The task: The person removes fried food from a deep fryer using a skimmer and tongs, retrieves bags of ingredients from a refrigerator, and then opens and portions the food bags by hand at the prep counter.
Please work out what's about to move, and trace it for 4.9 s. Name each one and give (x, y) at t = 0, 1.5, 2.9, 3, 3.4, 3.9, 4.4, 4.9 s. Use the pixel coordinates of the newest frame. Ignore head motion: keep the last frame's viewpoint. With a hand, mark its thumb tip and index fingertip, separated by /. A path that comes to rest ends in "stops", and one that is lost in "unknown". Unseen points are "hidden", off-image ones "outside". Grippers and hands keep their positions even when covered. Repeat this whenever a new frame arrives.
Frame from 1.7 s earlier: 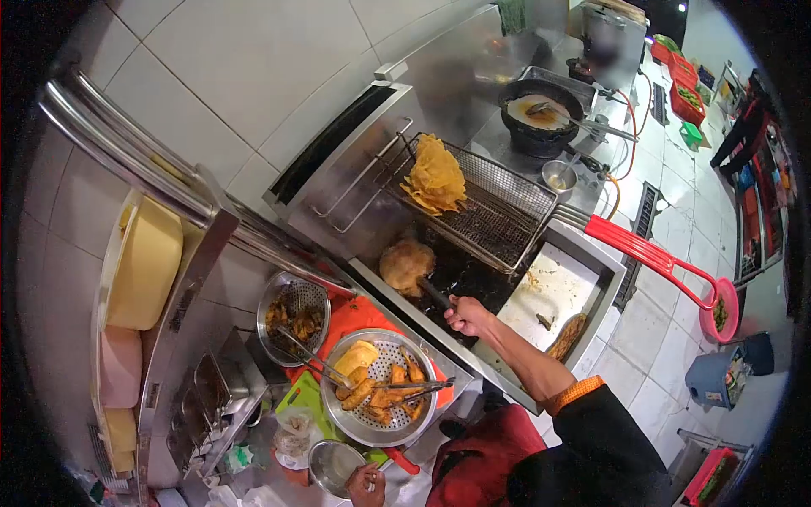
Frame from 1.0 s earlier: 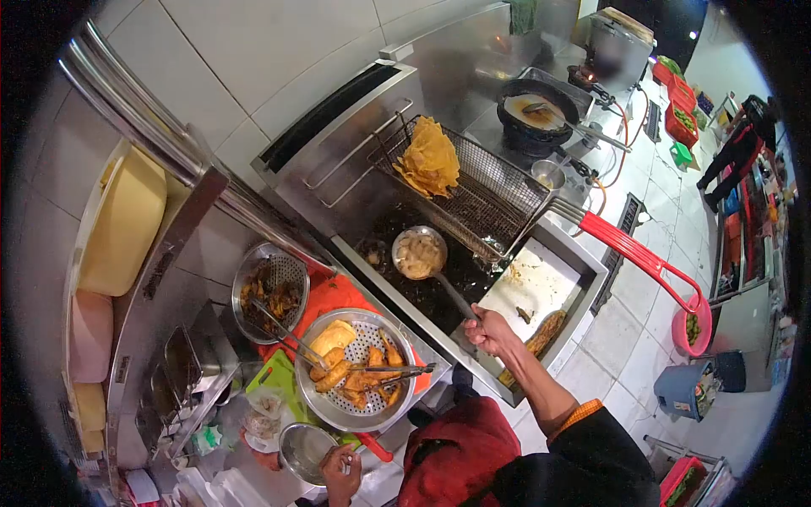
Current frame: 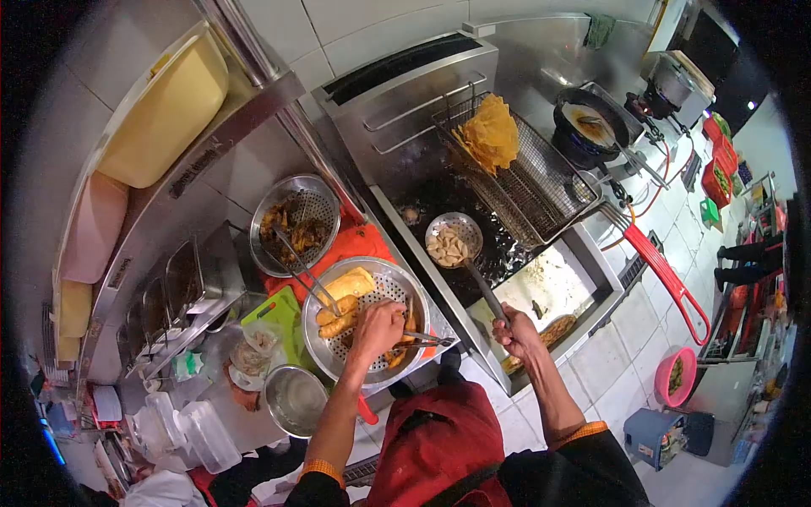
perforated metal skimmer: (466, 261) (404, 294) (399, 300) (399, 297) (411, 287) (384, 311) (392, 308) (469, 236)
short metal tongs: (422, 340) (422, 340) (422, 340) (414, 339) (379, 338) (315, 333) (324, 343) (328, 356)
left hand: (396, 316)/(399, 307) (303, 365)/(306, 349) (388, 334)/(383, 314) (418, 345)/(419, 325) (395, 360)/(394, 340) (317, 342)/(303, 329) (323, 350)/(314, 337) (324, 369)/(310, 357)
right hand: (506, 310)/(499, 308) (466, 386)/(470, 359) (475, 374)/(474, 355) (476, 370)/(475, 351) (485, 365)/(474, 360) (457, 383)/(448, 378) (461, 383)/(457, 371) (495, 312)/(506, 290)

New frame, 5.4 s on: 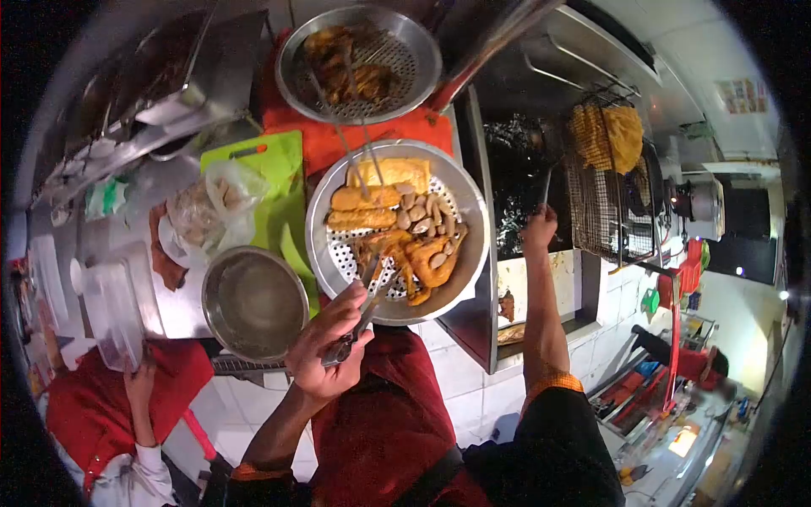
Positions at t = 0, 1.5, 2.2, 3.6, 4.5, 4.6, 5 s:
perforated metal skimmer: (547, 184) (531, 152) (537, 153) (535, 169) (543, 280) (559, 284) (501, 249)
short metal tongs: (361, 308) (351, 304) (364, 315) (433, 292) (441, 247) (438, 247) (400, 246)
left hand: (367, 332)/(359, 312) (365, 341)/(353, 317) (373, 351)/(368, 329) (401, 321)/(386, 280) (435, 270)/(426, 235) (439, 272)/(435, 236) (414, 267)/(412, 241)
right hand: (541, 205)/(538, 206) (529, 164)/(535, 166) (531, 165)/(530, 168) (532, 210)/(532, 220) (560, 352)/(552, 346) (572, 362)/(562, 356) (516, 382)/(529, 357)

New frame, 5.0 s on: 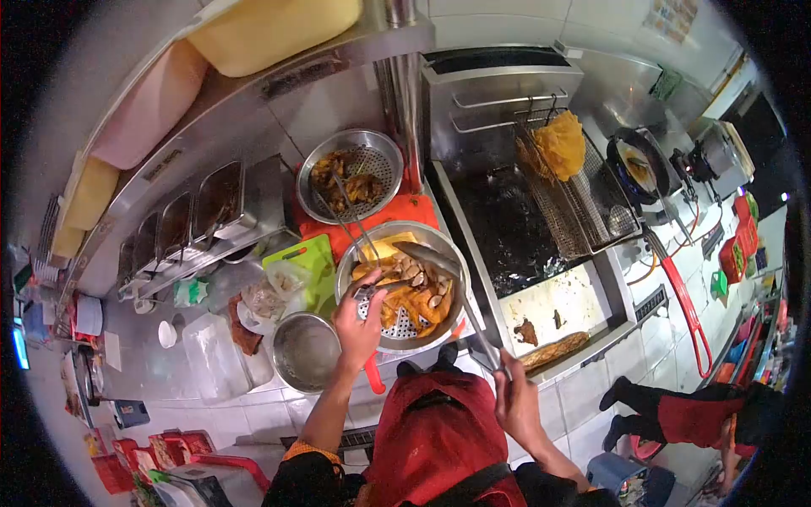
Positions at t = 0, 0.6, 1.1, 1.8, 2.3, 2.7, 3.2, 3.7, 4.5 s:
perforated metal skimmer: (454, 273) (460, 279) (612, 224) hidden hidden hidden hidden hidden hidden
short metal tongs: (380, 286) (386, 283) (376, 281) (451, 330) (433, 296) stops
empty clear plastic container: (218, 357) (218, 357) (218, 357) (218, 357) (218, 357) (218, 365) (193, 423) (157, 444) (119, 385)
orange-brown cloth: (243, 331) (243, 331) (243, 331) (243, 331) (243, 331) (243, 331) (241, 326) (151, 326) (148, 328)
left hand: (381, 293)/(374, 277) (381, 293)/(377, 276) (369, 292)/(362, 276) (430, 362)/(427, 340) (253, 397)/(246, 401) (221, 406)/(227, 396) (195, 460)/(196, 445) (168, 472)/(168, 462) (121, 411)/(125, 402)
right hand: (502, 377)/(509, 354) (505, 379)/(512, 358) (630, 309)/(639, 291) (455, 327)/(439, 330) (449, 318)/(452, 291) (351, 365)/(349, 339) (229, 346)/(223, 338) (134, 345)/(137, 329) (142, 353)/(143, 347)

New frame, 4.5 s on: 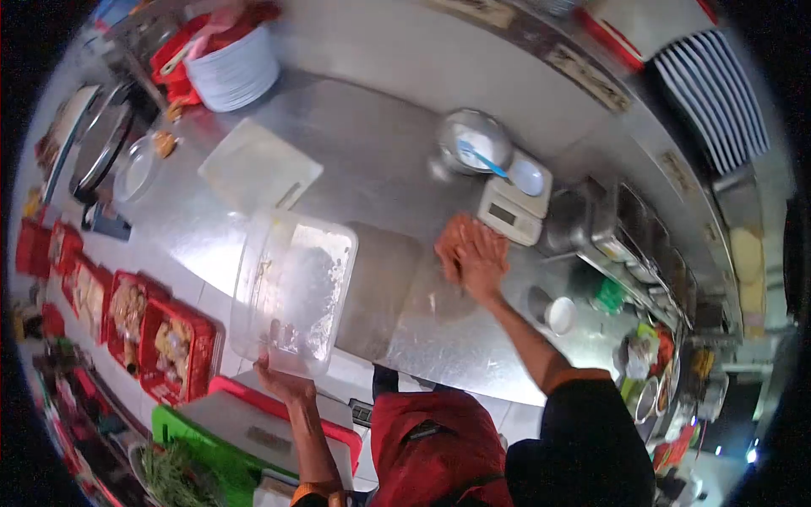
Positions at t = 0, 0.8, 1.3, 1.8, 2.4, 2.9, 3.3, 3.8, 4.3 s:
orange-brown cloth: (469, 246) (554, 336) (592, 381) hidden hidden hidden hidden hidden hidden
glass refrigerator door: hidden hidden hidden hidden (706, 431) (706, 431) (706, 431) (706, 431) (726, 422)
left hand: (258, 356)/(265, 327) (586, 397)/(576, 382) (612, 394)/(607, 371) (637, 439)/(636, 425) (647, 464)/(644, 458) (656, 459)/(655, 455) (683, 447)/(682, 446) (700, 440)/(699, 438) (720, 425)/(722, 420)
right hand: (441, 280)/(442, 268) (608, 421)/(615, 395) (601, 465)/(607, 455) (630, 483)/(630, 478) outside (645, 502)/(642, 503) (643, 495)/(641, 495) (679, 470)/(678, 470) (697, 452)/(696, 452)

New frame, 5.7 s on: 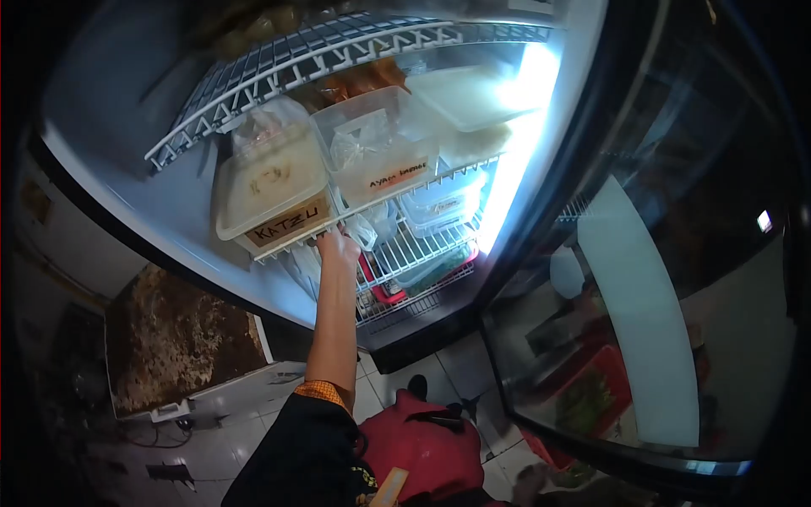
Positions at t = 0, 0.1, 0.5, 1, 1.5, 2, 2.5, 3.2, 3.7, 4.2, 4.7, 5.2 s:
clear tub with two white bags: (327, 251) (325, 252) (334, 254) (333, 252) (329, 258) (336, 250) (346, 261) (351, 340) (361, 419) (352, 434) (347, 424) (359, 420)
small white plastic bag: hidden hidden hidden (333, 258) (332, 262) (330, 259) (337, 273) (357, 412) (387, 467) (387, 481) (378, 473) (385, 469)
clear tub with one white bag: hidden hidden hidden hidden hidden hidden hidden hidden (351, 256) (357, 251) (354, 251) (332, 256)
left hand: (322, 204)/(324, 212) (320, 197)/(323, 208) (312, 213)/(313, 231) (326, 223)/(322, 234) (326, 224)/(321, 236) (308, 222)/(315, 220) (319, 266)/(323, 278) (349, 432)/(340, 398) (385, 485)/(371, 458) (392, 500)/(377, 477) (383, 490)/(371, 465) (389, 487)/(374, 463)
right hand: (544, 462)/(541, 461) (518, 445)/(512, 448) (484, 295)/(481, 294) (407, 278)/(406, 278) (390, 220)/(398, 210) (386, 183)/(384, 189) (393, 239)/(398, 223) (479, 266)/(462, 269) (355, 260)/(335, 218) (346, 242)/(313, 204) (330, 197)/(304, 211) (351, 256)/(335, 256)

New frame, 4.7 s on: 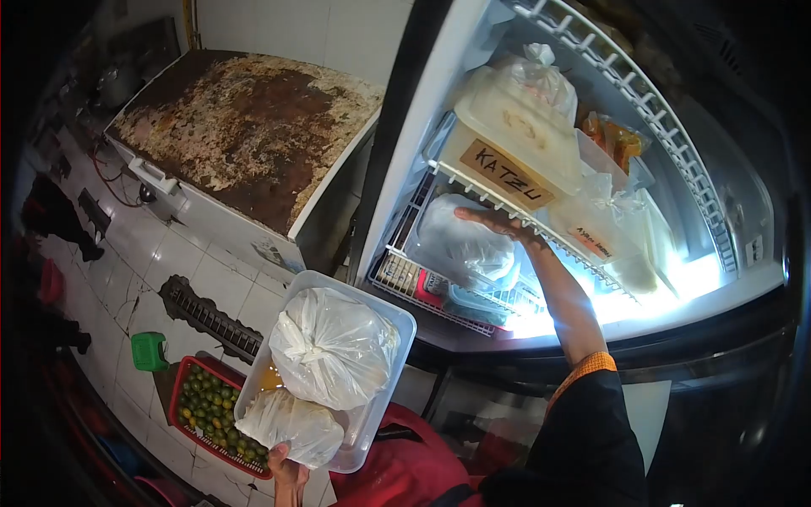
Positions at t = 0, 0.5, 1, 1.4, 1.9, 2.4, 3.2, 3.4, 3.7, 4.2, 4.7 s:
clear tub with two white bags: (326, 371) (336, 375) (342, 371) (345, 368) (330, 375) (236, 321) (262, 186) stops
small white plastic bag: (290, 426) (297, 426) (297, 418) (297, 417) (281, 428) (206, 385) (238, 235) (220, 252) (223, 247) (235, 182) (258, 173)
clear tub with one white bag: (464, 241) (453, 227) (461, 230) (464, 231) (462, 229) (463, 235) (459, 236) (463, 232) (465, 235) (464, 233) (484, 248)
left hand: (284, 448)/(286, 411) (289, 447)/(289, 410) (291, 440)/(292, 403) (294, 437)/(295, 401) (274, 449)/(273, 408) (184, 405)/(188, 369) (214, 233)/(233, 225) (202, 263)/(199, 278) (208, 252)/(200, 251) (275, 117)/(266, 110) (491, 246)/(494, 236)
right hand: (489, 183)/(473, 173) (469, 245)/(454, 229) (535, 215)/(525, 206) (500, 228)/(502, 212) (489, 235)/(492, 223) (510, 233)/(508, 221) (506, 245)/(504, 240) (507, 242)/(505, 239) (512, 237)/(507, 235) (513, 237)/(508, 235) (515, 246)/(512, 246)

